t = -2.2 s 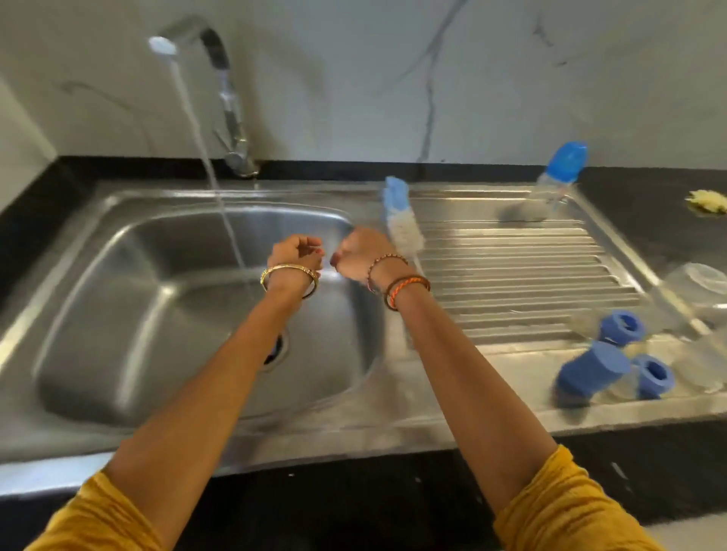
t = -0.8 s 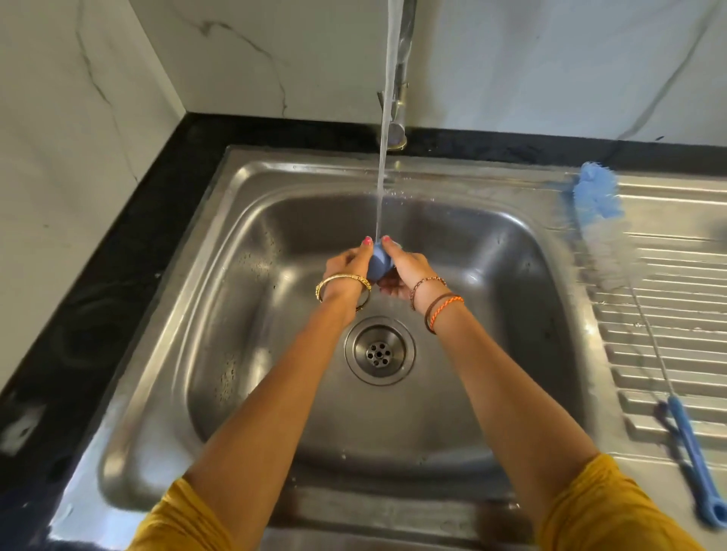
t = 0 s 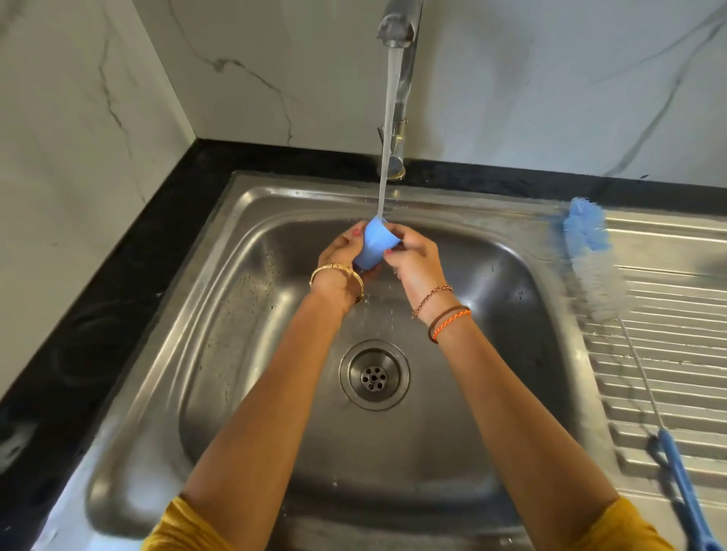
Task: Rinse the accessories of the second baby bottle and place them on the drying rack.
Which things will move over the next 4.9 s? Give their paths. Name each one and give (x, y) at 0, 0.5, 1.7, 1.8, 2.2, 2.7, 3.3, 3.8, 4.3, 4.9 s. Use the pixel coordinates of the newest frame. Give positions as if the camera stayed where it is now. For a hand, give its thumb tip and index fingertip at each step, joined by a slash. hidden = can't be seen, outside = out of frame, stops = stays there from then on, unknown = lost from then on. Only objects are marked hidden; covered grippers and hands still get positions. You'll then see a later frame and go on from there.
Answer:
light blue cylindrical bottle cap: (375, 242) (377, 239) (391, 214) (395, 213) (371, 231) (382, 223) (374, 211) (384, 215) (423, 242) (477, 300)
left hand: (364, 237)/(372, 231) (350, 233)/(385, 236) (403, 238)/(379, 211) (398, 236)/(371, 204) (384, 236)/(360, 230) (372, 243)/(379, 218) (377, 218)/(372, 182) (409, 246)/(378, 235) (392, 274)/(387, 259) (435, 319)/(434, 308)
right hand: (384, 254)/(376, 232) (360, 255)/(368, 244) (389, 224)/(393, 191) (402, 213)/(394, 202) (381, 217)/(368, 223) (374, 232)/(378, 196) (384, 224)/(380, 219) (376, 215)/(380, 211) (417, 239)/(424, 227) (479, 308)/(492, 282)

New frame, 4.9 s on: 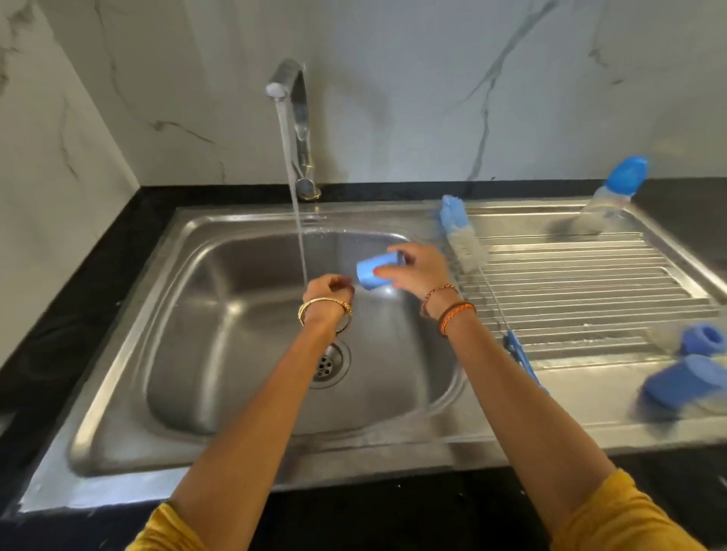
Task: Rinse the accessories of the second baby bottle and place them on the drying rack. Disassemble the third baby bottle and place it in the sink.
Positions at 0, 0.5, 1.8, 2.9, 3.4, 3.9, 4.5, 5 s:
light blue cylindrical bottle cap: (378, 269) (592, 248) (636, 328) stops
left hand: (350, 288)/(350, 283) (514, 263)/(511, 268) (344, 259)/(329, 249) (299, 252)/(303, 243) (314, 288)/(320, 285) (353, 323)/(357, 316) (419, 314)/(399, 298) (575, 209)/(564, 207)
right hand: (375, 270)/(384, 252) (586, 246)/(602, 227) (360, 220)/(384, 238) (303, 206)/(312, 220) (339, 296)/(336, 291) (388, 320)/(384, 309) (452, 306)/(449, 290) (640, 132)/(654, 109)

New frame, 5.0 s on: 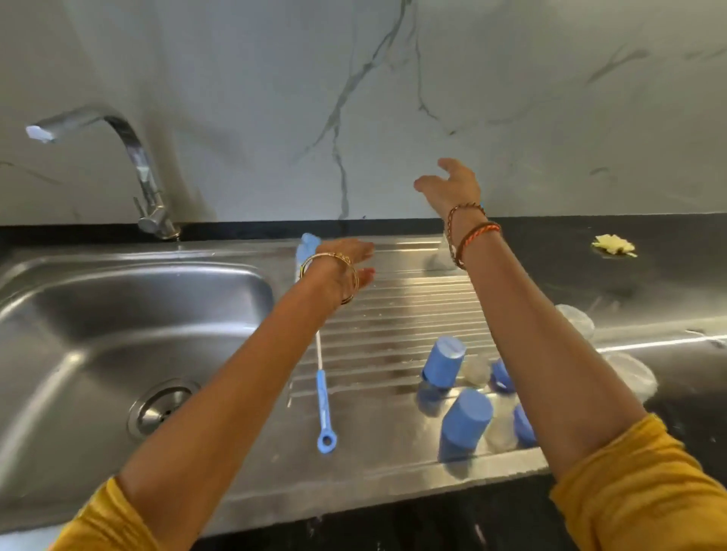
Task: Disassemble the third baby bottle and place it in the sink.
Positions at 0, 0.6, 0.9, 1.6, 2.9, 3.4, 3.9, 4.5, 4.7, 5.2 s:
clear baby bottle body: (445, 255) (437, 249) (435, 246) (235, 281) (125, 331) (112, 350) (107, 383) (120, 380) (125, 376) (124, 382)
bright blue domed bottle cap: (461, 212) (461, 210) (460, 203) (262, 243) (134, 298) (140, 326) (194, 358) (185, 422) stops
sky blue bottle screw ring: hidden hidden hidden (255, 268) (146, 319) (140, 337) (134, 371) (150, 366) (152, 370) (153, 382)
clear silicone bottle nipple: hidden hidden hidden hidden hidden hidden (154, 361) (171, 355) (168, 370) hidden
left hand: (373, 247)/(369, 245) (435, 261)/(417, 240) (442, 261)/(421, 236) (257, 299)/(233, 259) (156, 351)/(143, 316) (149, 369)/(136, 332) (128, 396)/(113, 372) (145, 395)/(130, 356) (139, 385)/(132, 352) (136, 387)/(132, 373)
right hand: (420, 177)/(440, 157) (442, 215)/(470, 196) (443, 204)/(466, 192) (226, 249)/(262, 233) (122, 320)/(140, 294) (149, 357)/(139, 314) (183, 381)/(207, 346) (144, 377)/(181, 346) (131, 365)/(156, 355) (131, 397)/(145, 390)

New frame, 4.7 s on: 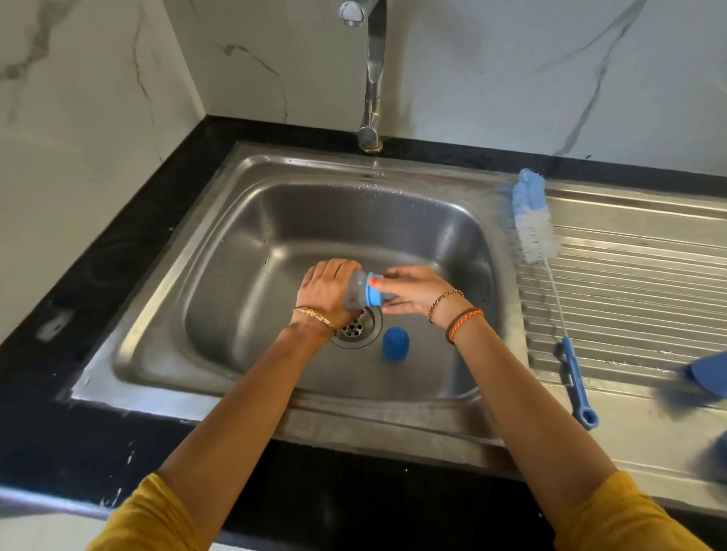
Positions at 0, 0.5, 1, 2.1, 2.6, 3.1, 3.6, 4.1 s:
clear baby bottle body: (350, 290) (357, 298) (356, 303) (355, 290) (346, 300) (330, 308) (316, 362) (320, 358)
sky blue bottle screw ring: (374, 290) (380, 302) (377, 305) (378, 287) (372, 295) (387, 306) (379, 314) (371, 286)
clear silicone bottle nipple: (387, 293) hidden hidden (394, 286) (390, 291) (404, 302) (395, 307) (376, 301)
left hand: (359, 300)/(353, 267) (361, 303)/(362, 290) (358, 305)/(359, 293) (366, 310)/(360, 282) (358, 314)/(350, 286) (349, 327)/(324, 302) (340, 348)/(324, 340) (353, 278)/(353, 273)
right hand: (368, 283)/(374, 276) (364, 313)/(373, 308) (364, 322)/(383, 315) (365, 307)/(377, 270) (371, 315)/(366, 280) (378, 313)/(390, 294) (373, 316)/(380, 304) (365, 286)/(375, 278)

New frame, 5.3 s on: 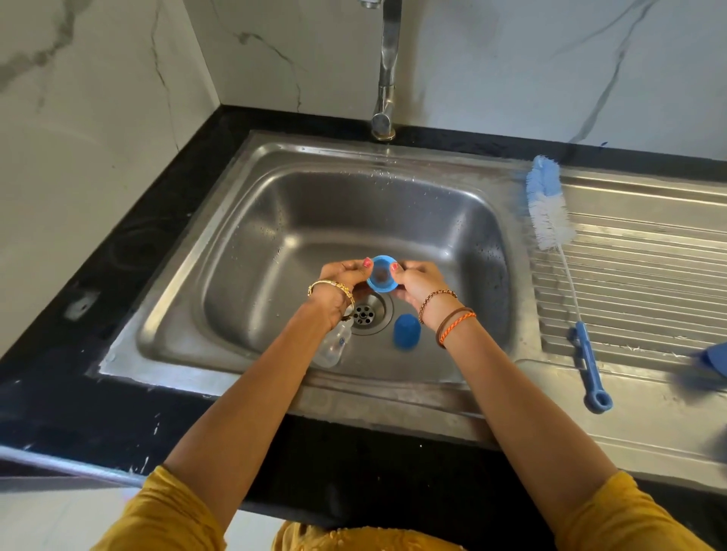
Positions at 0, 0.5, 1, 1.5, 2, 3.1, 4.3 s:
sky blue bottle screw ring: (383, 274) (369, 272) (370, 267) (364, 269) (332, 255) hidden (330, 303)
clear silicone bottle nipple: (383, 275) (369, 274) (369, 268) (376, 264) (379, 271) (370, 296) (365, 313)
left hand: (374, 265)/(376, 267) (358, 261)/(369, 266) (362, 258)/(367, 259) (359, 265)/(357, 256) (340, 255)/(333, 247) (318, 315)/(314, 288) (346, 335)/(326, 311)
right hand: (389, 268)/(385, 269) (383, 268)/(371, 280) (379, 257)/(374, 261) (382, 262)/(381, 260) (382, 276)/(383, 269) (381, 293)/(376, 295) (491, 300)/(503, 272)

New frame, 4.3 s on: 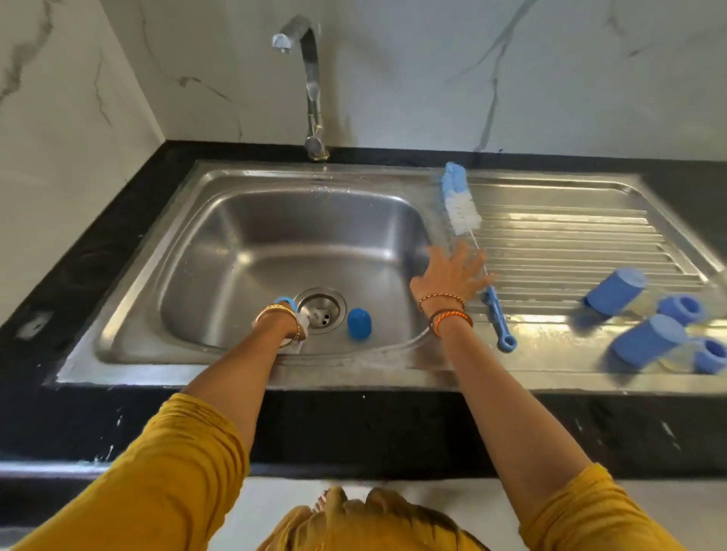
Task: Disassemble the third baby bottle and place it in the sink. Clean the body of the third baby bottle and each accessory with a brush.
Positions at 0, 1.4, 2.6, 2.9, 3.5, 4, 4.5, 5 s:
clear baby bottle body: (295, 335) (253, 181) (182, 196) (187, 188) (225, 195) (189, 195) (204, 180) (190, 166)
blue and white bottle brush: (476, 245) (359, 215) (338, 226) (338, 236) (329, 222) (307, 228) (312, 235) (308, 218)
left hand: (301, 331)/(281, 314) (234, 172)/(234, 174) (158, 188)/(163, 197) (178, 174)/(190, 185) (218, 176)/(219, 187) (176, 172)/(173, 195) (189, 162)/(204, 178) (197, 149)/(182, 166)
right hand: (420, 280)/(428, 256) (402, 248)/(405, 263) (393, 251)/(388, 247) (392, 260)/(389, 258) (387, 232)/(387, 245) (364, 239)/(376, 235) (367, 258)/(367, 279) (374, 241)/(378, 265)

